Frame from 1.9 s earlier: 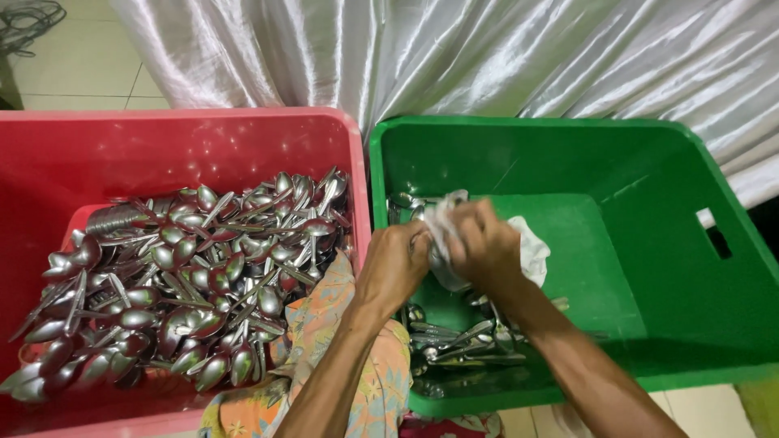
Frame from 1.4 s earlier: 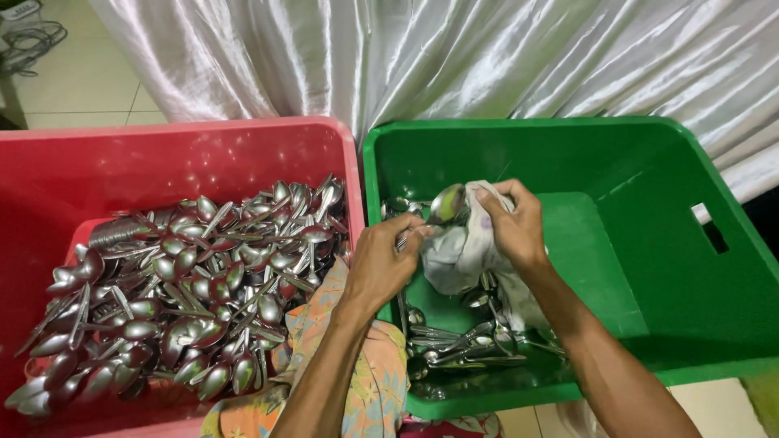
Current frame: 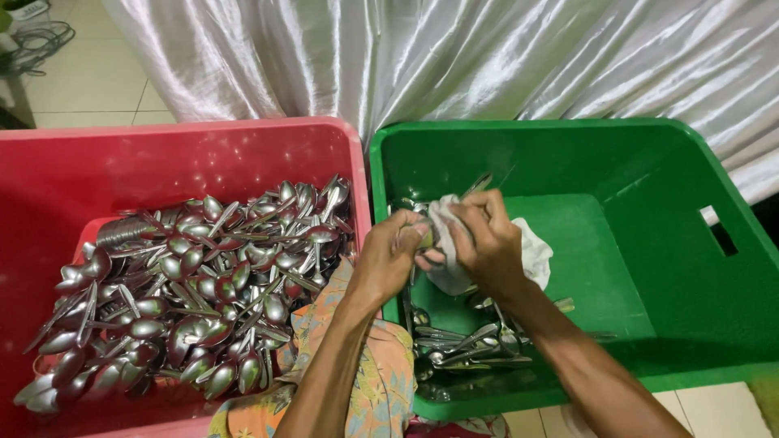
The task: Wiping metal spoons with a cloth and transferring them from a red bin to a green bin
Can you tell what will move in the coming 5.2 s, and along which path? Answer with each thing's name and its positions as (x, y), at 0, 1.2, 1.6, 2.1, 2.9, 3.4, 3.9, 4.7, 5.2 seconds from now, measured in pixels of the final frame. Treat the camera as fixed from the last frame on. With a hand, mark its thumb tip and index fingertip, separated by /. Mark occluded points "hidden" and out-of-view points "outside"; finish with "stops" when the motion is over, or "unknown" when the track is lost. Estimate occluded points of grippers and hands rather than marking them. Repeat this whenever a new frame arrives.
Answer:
white patterned cloth: (456, 253) (473, 252) (451, 244) (496, 249) (505, 246) (511, 246) (445, 248) (455, 246) (452, 245)
metal spoon: (446, 219) (451, 204) (458, 216) hidden hidden hidden hidden hidden hidden
metal spoon: hidden hidden hidden hidden hidden hidden (429, 207) (428, 243) (419, 214)
left hand: (425, 227)/(432, 226) (418, 232)/(428, 228) (424, 237)/(434, 241) (357, 208)/(323, 204) (466, 313)/(457, 316) (450, 290)/(446, 290) (417, 243)/(430, 251) (421, 248)/(431, 259) (408, 236)/(424, 235)
right hand: (449, 218)/(450, 211) (491, 208)/(499, 207) (456, 215)/(467, 215) (540, 167)/(552, 169) (534, 172)/(546, 172) (547, 166)/(561, 167) (434, 215)/(445, 216) (454, 201)/(463, 204) (467, 196)/(475, 200)

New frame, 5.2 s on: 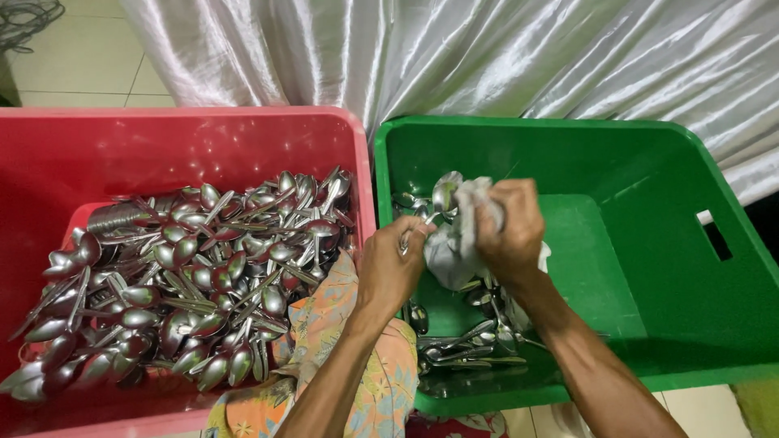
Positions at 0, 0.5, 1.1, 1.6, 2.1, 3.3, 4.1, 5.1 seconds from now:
white patterned cloth: (463, 243) (468, 246) (493, 251) (490, 243) (459, 263) (461, 252) (496, 255) (496, 254)
metal spoon: (433, 211) (445, 224) (459, 221) (446, 221) (446, 203) (438, 235) hidden hidden
left hand: (422, 232)/(437, 232) (428, 241)/(438, 249) (431, 243)/(440, 250) (433, 221)/(441, 235) (426, 237)/(438, 232) (423, 249)/(425, 233) (434, 220)/(420, 209) (401, 316)/(391, 309)
right hand: (480, 195)/(488, 198) (474, 192)/(484, 193) (500, 188)/(495, 185) (506, 197)/(535, 194) (465, 229)/(474, 227) (462, 207)/(468, 204) (522, 181)/(532, 179) (519, 182)/(529, 183)

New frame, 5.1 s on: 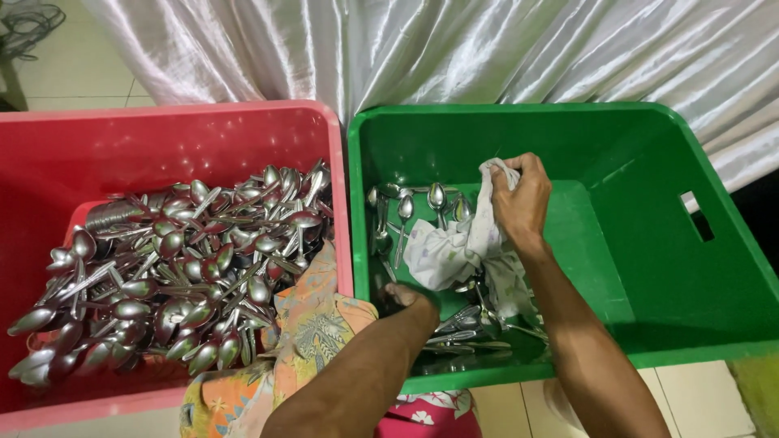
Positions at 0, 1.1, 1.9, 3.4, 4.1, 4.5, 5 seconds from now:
white patterned cloth: (475, 243) (444, 242) (420, 247) (422, 244) (423, 266) (453, 259) (437, 246)
metal spoon: hidden (395, 204) (395, 225) (395, 236) (331, 207) (410, 223) (408, 233)
left hand: (396, 309)/(386, 302) (380, 235)/(395, 239) (396, 244)/(398, 268) (388, 246)/(396, 253) (356, 212)/(365, 207) (386, 249)/(398, 245) (396, 250)/(405, 253)
right hand: (495, 170)/(505, 170) (456, 198)/(459, 191) (414, 227)/(417, 218) (414, 211)/(430, 211) (405, 237)/(405, 226) (446, 210)/(448, 196) (438, 193)/(447, 196)

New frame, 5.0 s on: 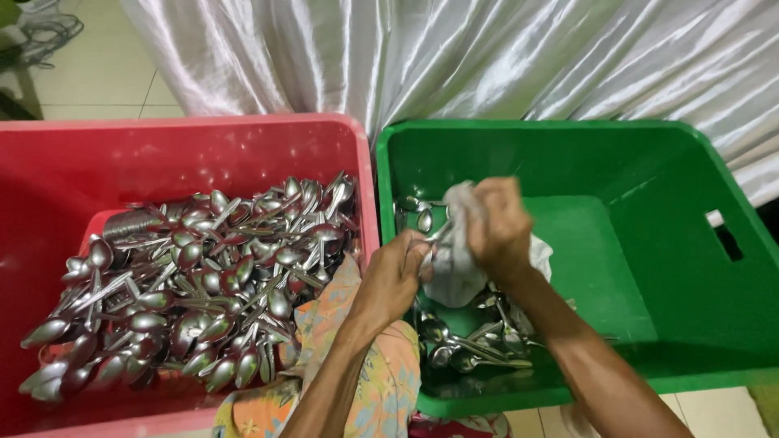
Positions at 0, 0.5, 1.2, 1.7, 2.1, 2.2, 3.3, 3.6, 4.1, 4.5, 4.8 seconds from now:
white patterned cloth: (461, 249) (492, 251) (451, 248) (495, 251) (500, 255) (507, 251) (509, 248) (507, 248) (500, 248) (466, 241) (457, 246)
metal spoon: (436, 236) (442, 216) (439, 229) (414, 198) hidden hidden hidden hidden hidden hidden hidden
metal spoon: hidden hidden hidden hidden hidden hidden hidden hidden (435, 215) (449, 220) (462, 211)
left hand: (425, 252)/(432, 255) (415, 247)/(432, 243) (437, 264)/(433, 251) (418, 237)/(409, 236) (398, 220)/(401, 211) (464, 280)/(454, 284) (447, 288)/(444, 291) (441, 282)/(438, 275) (409, 229)/(418, 228) (426, 230)/(437, 229) (428, 233)/(439, 234)
right hand: (464, 198)/(472, 200) (515, 173)/(525, 172) (445, 213)/(460, 217) (532, 172)/(544, 171) (533, 174)/(544, 174) (531, 173)/(543, 174) (538, 167)/(551, 168) (534, 169)/(546, 170) (524, 174)/(537, 178) (467, 192)/(478, 197) (456, 212)/(472, 216)

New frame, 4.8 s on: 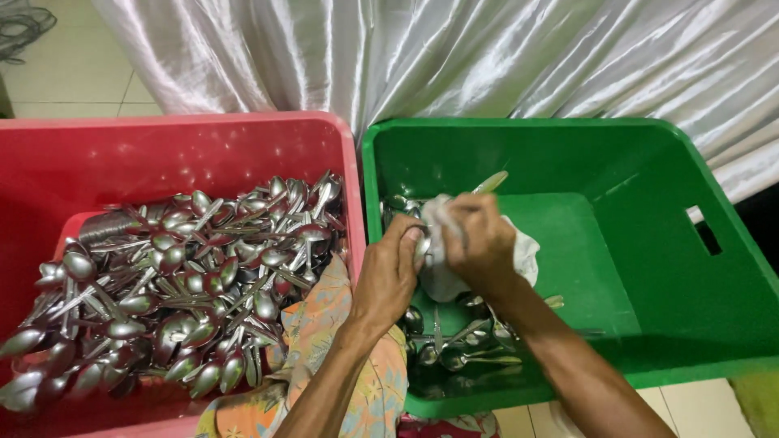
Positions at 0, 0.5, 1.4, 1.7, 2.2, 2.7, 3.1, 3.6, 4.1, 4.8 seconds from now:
white patterned cloth: (446, 249) (476, 252) (451, 251) (485, 253) (446, 274) (482, 264) (444, 259) (452, 254) (441, 267) (459, 254)
metal spoon: (450, 215) (443, 201) (439, 220) (426, 202) (381, 191) (449, 241) (426, 240) (432, 233) (433, 211) (415, 217)
left hand: (416, 237)/(428, 238) (389, 224)/(412, 223) (434, 262)/(436, 250) (421, 245)/(426, 242) (417, 234)/(414, 228) (413, 257)/(432, 246) (413, 244)/(430, 253) (415, 247)/(430, 257) (409, 242)/(420, 244) (413, 245)/(419, 234)
right hand: (445, 216)/(461, 220) (511, 177)/(524, 182) (453, 214)/(466, 215) (507, 177)/(510, 176) (438, 245)/(436, 239) (485, 216)/(482, 209) (442, 216)/(447, 214) (455, 198)/(461, 194) (444, 213)/(448, 209) (469, 200)/(477, 197)

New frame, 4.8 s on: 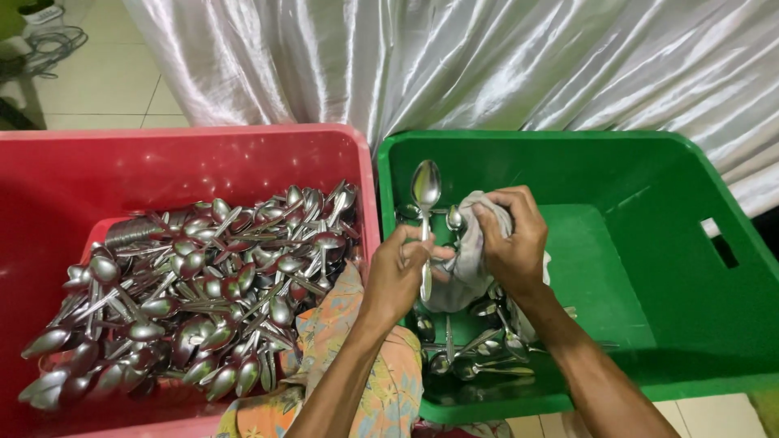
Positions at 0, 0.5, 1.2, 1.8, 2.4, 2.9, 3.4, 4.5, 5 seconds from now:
white patterned cloth: (470, 255) (495, 263) (500, 258) (499, 255) (462, 257) (468, 259) (456, 267) (451, 284) (473, 257)
metal spoon: hidden hidden hidden (457, 212) (441, 239) (453, 244) (439, 224) (383, 206) (453, 216)
left hand: (425, 247)/(430, 236) (430, 262)/(433, 242) (421, 317)/(415, 317) (458, 223)/(472, 223) (432, 248)/(452, 276) (440, 263)/(453, 278) (427, 247)/(435, 224) (388, 218)/(381, 200) (432, 255)/(435, 258)
right hand: (480, 202)/(487, 199) (523, 182)/(530, 181) (528, 180)/(536, 180) (526, 184)/(535, 182) (468, 209)/(475, 207) (469, 212)/(475, 210) (463, 220)/(470, 216) (430, 268)/(425, 259) (474, 213)/(480, 208)

